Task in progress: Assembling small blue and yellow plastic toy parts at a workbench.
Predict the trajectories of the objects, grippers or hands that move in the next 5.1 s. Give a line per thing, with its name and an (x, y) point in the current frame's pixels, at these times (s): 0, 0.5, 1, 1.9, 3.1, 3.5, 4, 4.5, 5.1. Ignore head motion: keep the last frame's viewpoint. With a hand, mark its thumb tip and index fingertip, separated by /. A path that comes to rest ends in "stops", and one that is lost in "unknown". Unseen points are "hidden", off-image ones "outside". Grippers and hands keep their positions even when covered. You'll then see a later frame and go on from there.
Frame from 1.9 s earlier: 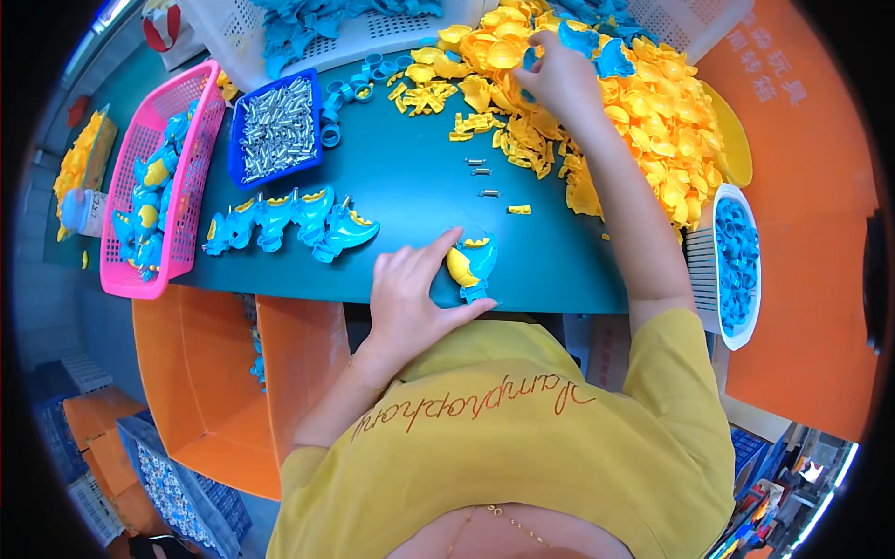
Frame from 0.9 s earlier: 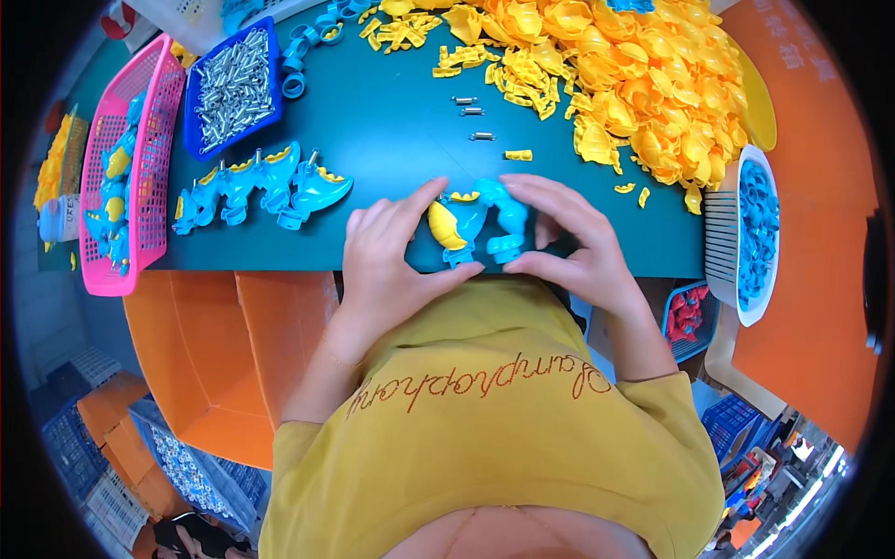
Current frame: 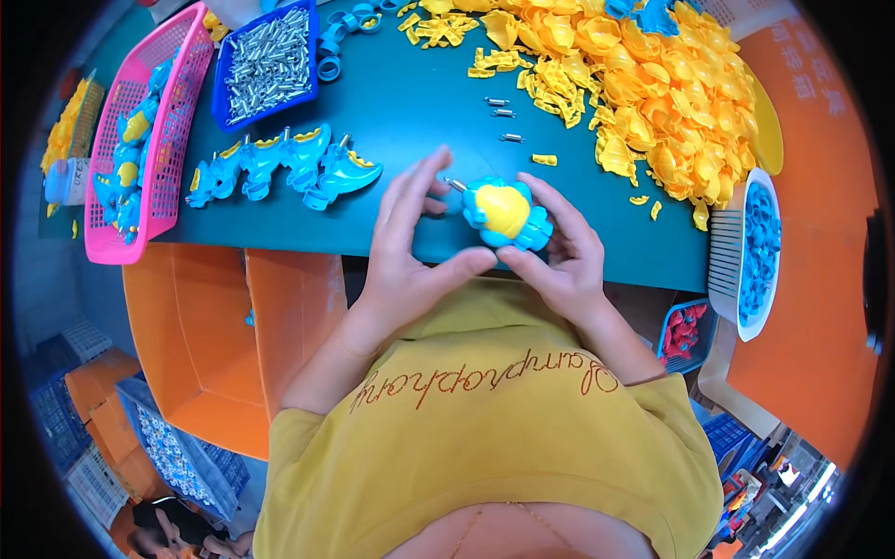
blue dinosaur body half with yellow belly and pin: (501, 219) (479, 238) (481, 243) (416, 237) (109, 173) (113, 179) hidden hidden hidden
plain blue dinosaur shell half: (506, 193) (480, 223) (485, 227) (420, 252) hidden hidden hidden hidden hidden
blue dinosaur body half with spikes and pin: (344, 175) (344, 175) (344, 175) (344, 175) (344, 175) (344, 175) (457, 212) (482, 210) (489, 211)
yellow belly piece: hidden hidden hidden hidden hidden hidden (608, 153) (628, 156) (480, 214)
left hand: (494, 249)/(456, 163) (479, 254)/(477, 201) (489, 268)/(483, 199) (395, 200)/(444, 210) (131, 142)/(112, 146) (237, 171)/(204, 131) (457, 254)/(453, 238) (486, 254)/(461, 168) (501, 249)/(471, 184)
right hand: (493, 258)/(512, 183) (492, 262)/(486, 201) (484, 267)/(496, 236) (339, 88)/(336, 62) (508, 218)/(499, 179) (534, 212)/(529, 182) (619, 172)/(624, 162) (616, 168)/(621, 159) (501, 222)/(492, 223)

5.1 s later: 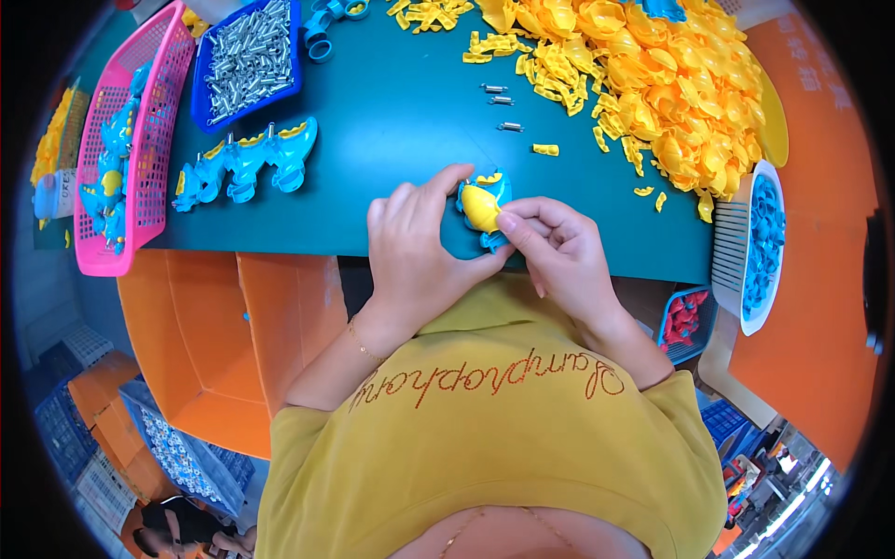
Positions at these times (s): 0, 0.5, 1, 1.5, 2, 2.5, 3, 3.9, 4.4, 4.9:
blue dinosaur body half with spikes and pin: (489, 204) (493, 203) (496, 202) (499, 202) (499, 215) (496, 213) (488, 204) (484, 219) (487, 215) (491, 243)
yellow belly piece: (480, 208) (485, 206) (485, 207) (482, 211) (478, 219) (476, 218) (469, 209) (479, 216) (479, 211) (500, 233)
plain blue dinosaur shell half: outside outside outside outside outside outside (569, 203) (501, 217) (502, 210) (495, 209)
left hand: (502, 244)/(470, 176) (501, 241)/(472, 172) (503, 239)/(477, 174) (497, 242)/(483, 171) (494, 260)/(484, 178) (494, 258)/(478, 175) (486, 251)/(470, 168) (499, 260)/(481, 169) (502, 255)/(478, 166) (496, 273)/(485, 189)
right hand: (502, 216)/(492, 217) (506, 221)/(496, 214) (508, 218)/(499, 216) (499, 237)/(501, 224) (637, 29)/(637, 19) (649, 33)/(646, 19) (600, 248)/(602, 217) (495, 276)/(497, 194) (494, 250)/(503, 184) (507, 271)/(508, 186)

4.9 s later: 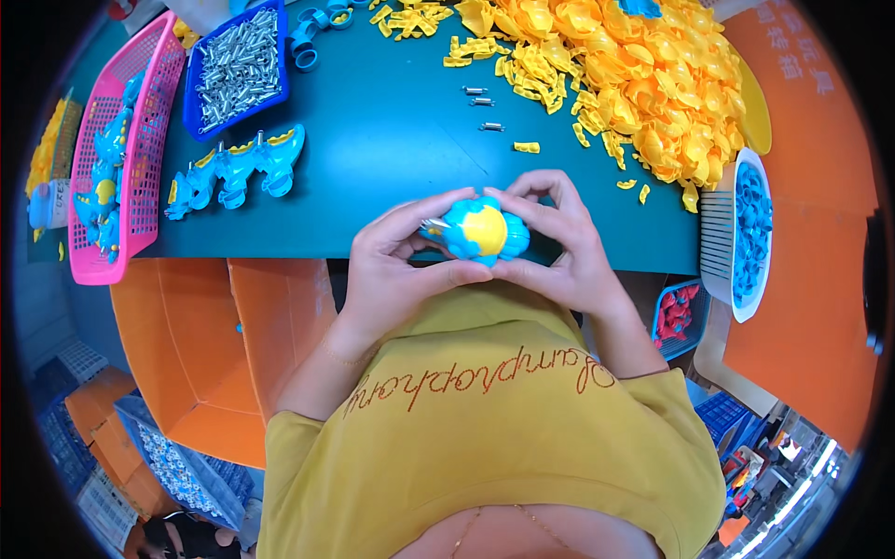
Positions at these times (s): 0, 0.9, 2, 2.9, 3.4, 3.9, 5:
blue dinosaur body half with spikes and pin: (475, 240) (457, 233) (376, 203) (347, 189) (374, 189) (374, 217) hidden
yellow belly piece: (484, 231) hidden (364, 188) (331, 174) (363, 174) (378, 207) hidden
plain blue dinosaur shell half: (478, 208) (454, 215) (382, 220) (353, 209) (380, 208) (373, 230) hidden
blue plastic ring: hidden hidden hidden (361, 97) (401, 172) (420, 206) hidden
blue dinosaur body half with spikes and pin: (280, 158) (280, 158) (280, 158) (280, 158) (280, 158) (280, 158) (424, 200)
left hand: (481, 269)/(467, 189) (470, 249)/(462, 183) (340, 174)/(391, 175) (300, 161)/(353, 169) (327, 160)/(380, 160) (397, 211)/(374, 182) (432, 238)/(423, 226)
right hand: (493, 268)/(490, 185) (473, 246)/(467, 217) (351, 31)/(356, 14) (355, 119)/(338, 92) (419, 196)/(394, 160) (442, 244)/(428, 210) (592, 161)/(594, 153)

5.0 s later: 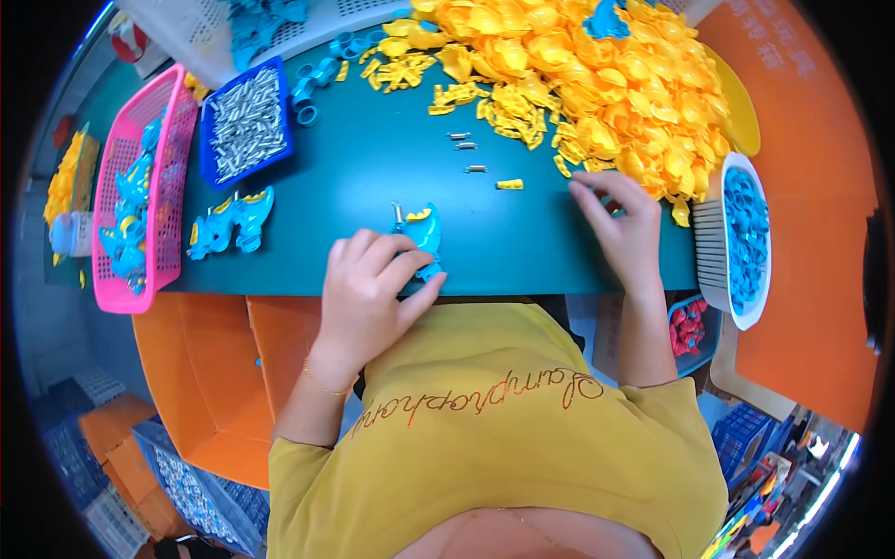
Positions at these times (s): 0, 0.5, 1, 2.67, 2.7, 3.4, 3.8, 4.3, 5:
blue dinosaur body half with spikes and pin: (421, 240) (431, 233) (441, 239) (447, 237) stops
left hand: (429, 275)/(420, 265) (452, 274)/(416, 206) (452, 274)/(425, 207) (461, 269)/(422, 208) (460, 269)/(422, 208) (456, 272)/(429, 208) (460, 277)/(427, 208) (459, 279)/(427, 214) (455, 275)/(433, 219)
right hand: (575, 191)/(577, 182) (597, 150)/(606, 140) (602, 149)/(607, 139) (453, 257)/(445, 224) (452, 257)/(443, 225) (447, 265)/(442, 240) (464, 236)/(463, 199) (443, 234)/(421, 204) (587, 1)/outside

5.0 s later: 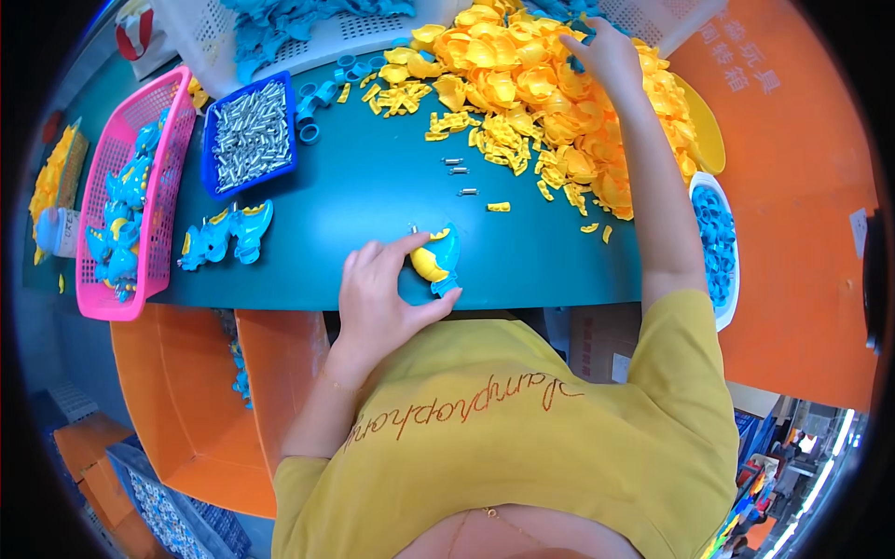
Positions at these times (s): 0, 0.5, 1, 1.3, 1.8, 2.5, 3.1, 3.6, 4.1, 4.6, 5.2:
blue dinosaur body half with spikes and pin: (439, 259) (439, 262) (436, 263) (432, 268) (436, 268) (437, 265) (441, 266) (439, 262) (449, 282) (439, 288) (443, 294)
yellow belly piece: (425, 264) (424, 266) (422, 267) (424, 267) (429, 265) (430, 263) (434, 262) (432, 258) (448, 270) hidden hidden
plain blue dinosaur shell half: (580, 53) (521, 241) (501, 259) (443, 263) (449, 259) (448, 258) (452, 259) (450, 254) (448, 250) (438, 275) (441, 277)
left hand: (444, 292)/(424, 238) (444, 296)/(418, 232) (444, 301)/(416, 231) (440, 302)/(417, 229) (444, 299)/(421, 228) (448, 293)/(423, 228) (447, 295)/(428, 228) (457, 290)/(425, 226) (447, 300)/(437, 236) (444, 308)/(440, 258) (459, 304)/(440, 253)
right hand: (564, 35)/(586, 23) (541, 220)/(528, 190) (507, 300)/(500, 240) (461, 302)/(441, 244) (467, 300)/(448, 247) (473, 297)/(447, 245) (476, 295)/(449, 244) (453, 289)/(441, 234) (464, 307)/(458, 245) (452, 295)/(438, 262) (450, 296)/(440, 273)

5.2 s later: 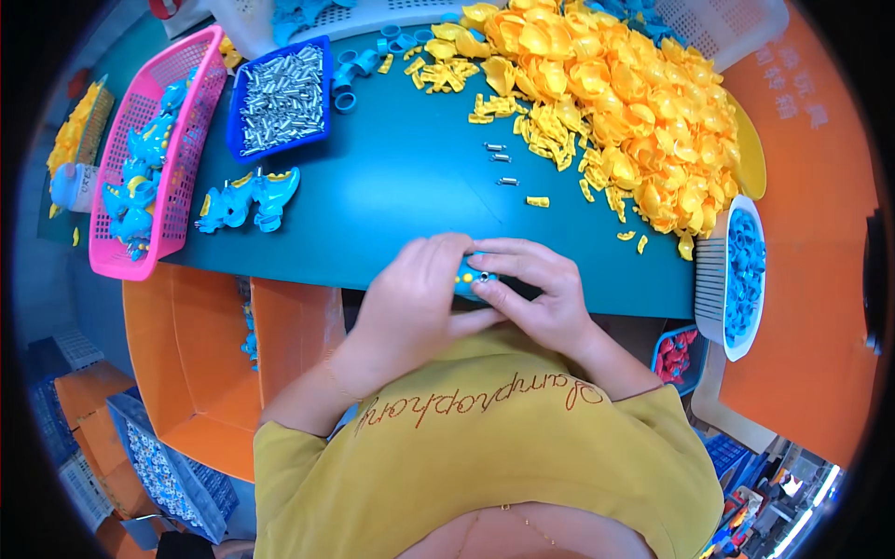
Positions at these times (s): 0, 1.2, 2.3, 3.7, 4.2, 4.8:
blue dinosaur body half with spikes and pin: (473, 284) (386, 254) (133, 174) hidden hidden hidden
yellow belly piece: hidden (382, 249) (136, 160) hidden hidden hidden
plain blue dinosaur shell half: (473, 266) (371, 270) (129, 192) hidden hidden hidden
blue dinosaur body half with spikes and pin: (274, 197) (274, 197) (274, 197) (432, 236) (450, 250) (456, 257)
yellow belly piece: hidden hidden hidden (517, 246) (510, 238) (462, 254)
left hand: (487, 296)/(476, 241) (393, 264)/(405, 219) (169, 156)/(134, 145) (444, 286)/(427, 219) (462, 286)/(445, 218) (476, 281)/(456, 221)
right hand: (479, 287)/(473, 261) (393, 132)/(386, 108) (491, 264)/(487, 236) (526, 262)/(523, 248) (507, 267)/(505, 246) (469, 264)/(462, 249)

